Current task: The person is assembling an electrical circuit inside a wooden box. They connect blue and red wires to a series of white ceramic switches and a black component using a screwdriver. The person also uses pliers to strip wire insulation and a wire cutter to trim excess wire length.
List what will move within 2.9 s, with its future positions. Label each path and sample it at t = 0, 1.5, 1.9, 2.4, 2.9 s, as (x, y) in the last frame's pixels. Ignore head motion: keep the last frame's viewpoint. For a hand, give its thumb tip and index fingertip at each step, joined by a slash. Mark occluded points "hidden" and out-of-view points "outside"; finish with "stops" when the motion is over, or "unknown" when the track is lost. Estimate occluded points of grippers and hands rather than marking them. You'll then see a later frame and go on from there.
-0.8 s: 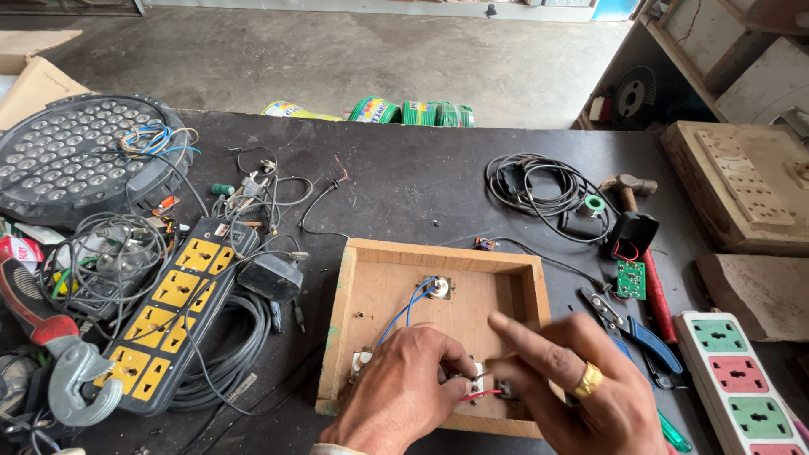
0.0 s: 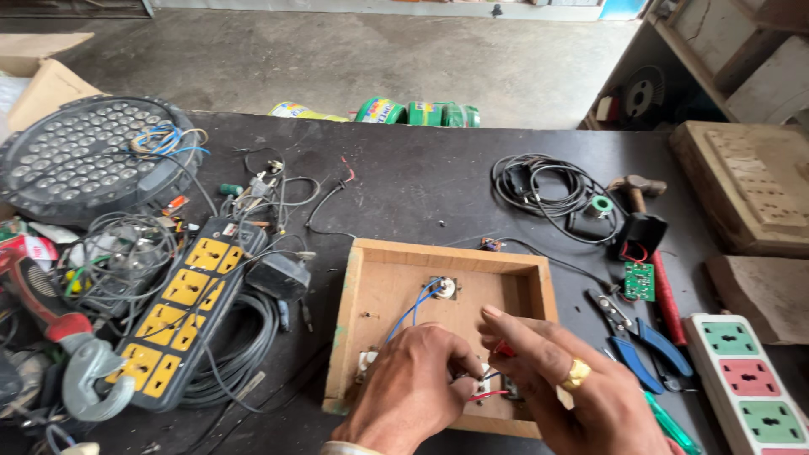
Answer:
wooden switch box: (444, 336) (444, 336) (444, 336) (449, 347) (457, 287)
red-handled screwdriver: (502, 353) (511, 345) (669, 283) (585, 354) (599, 319)
left hand: (468, 385)/(471, 375) (468, 387)/(466, 375) (474, 374)/(467, 362) (362, 333)/(315, 328) (362, 317)/(336, 280)
right hand: (514, 371)/(493, 313) (509, 357)/(516, 310) (637, 285)/(626, 255) (540, 348)/(554, 353) (566, 316)/(571, 294)

